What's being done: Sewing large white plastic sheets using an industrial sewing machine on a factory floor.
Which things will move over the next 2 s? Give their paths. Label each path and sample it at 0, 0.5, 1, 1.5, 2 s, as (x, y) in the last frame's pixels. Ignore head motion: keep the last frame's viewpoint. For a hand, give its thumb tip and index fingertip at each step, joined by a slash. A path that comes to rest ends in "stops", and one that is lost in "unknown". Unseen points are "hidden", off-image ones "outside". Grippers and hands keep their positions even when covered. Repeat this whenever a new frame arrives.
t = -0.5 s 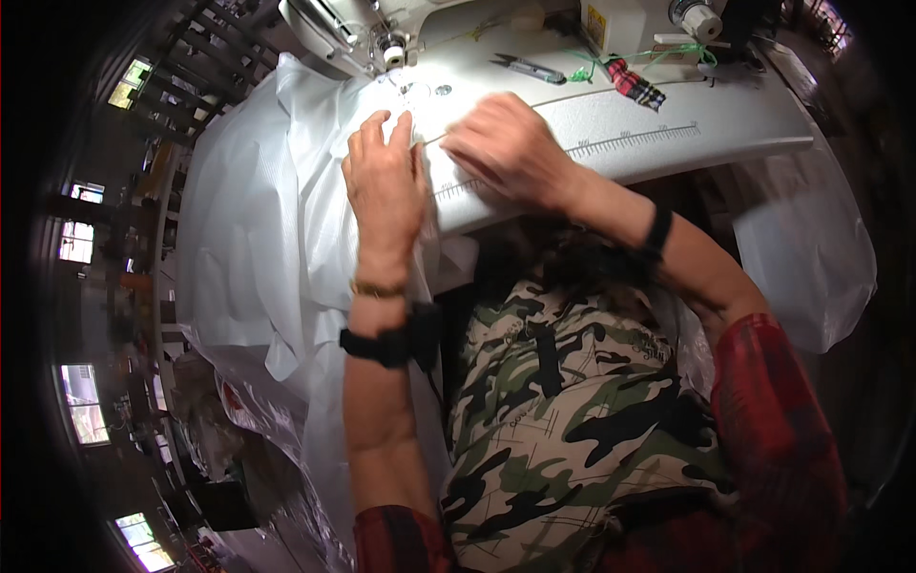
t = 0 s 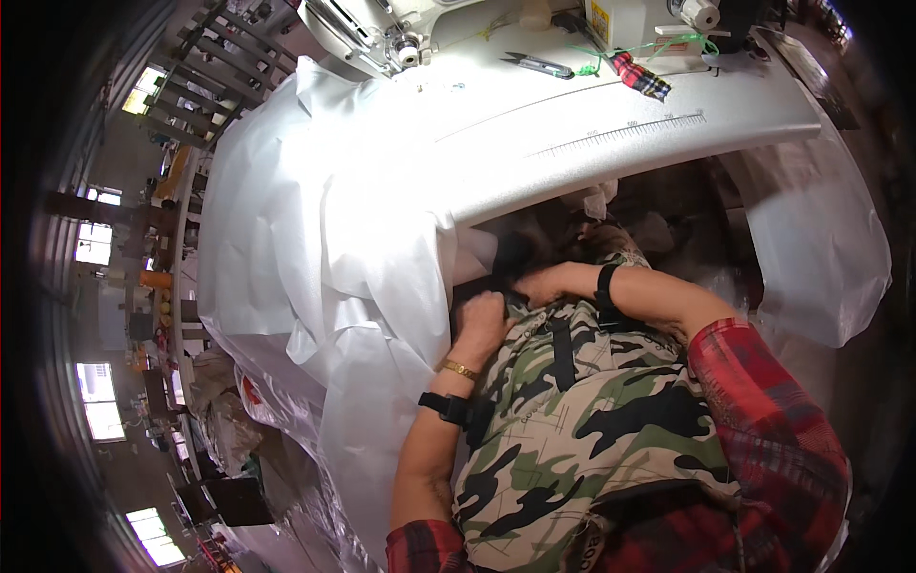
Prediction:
large white plastic sheet: (341, 261) (341, 261) (341, 261) (341, 261) (319, 258)
left hand: (515, 315)/(499, 305) (423, 291)/(413, 283) (414, 354)/(410, 344) (478, 373)/(476, 350) (470, 420)/(467, 404)
right hand: (529, 305)/(519, 296) (466, 282)/(468, 274) (436, 355)/(437, 339) (458, 257)/(453, 260) (413, 359)/(399, 354)

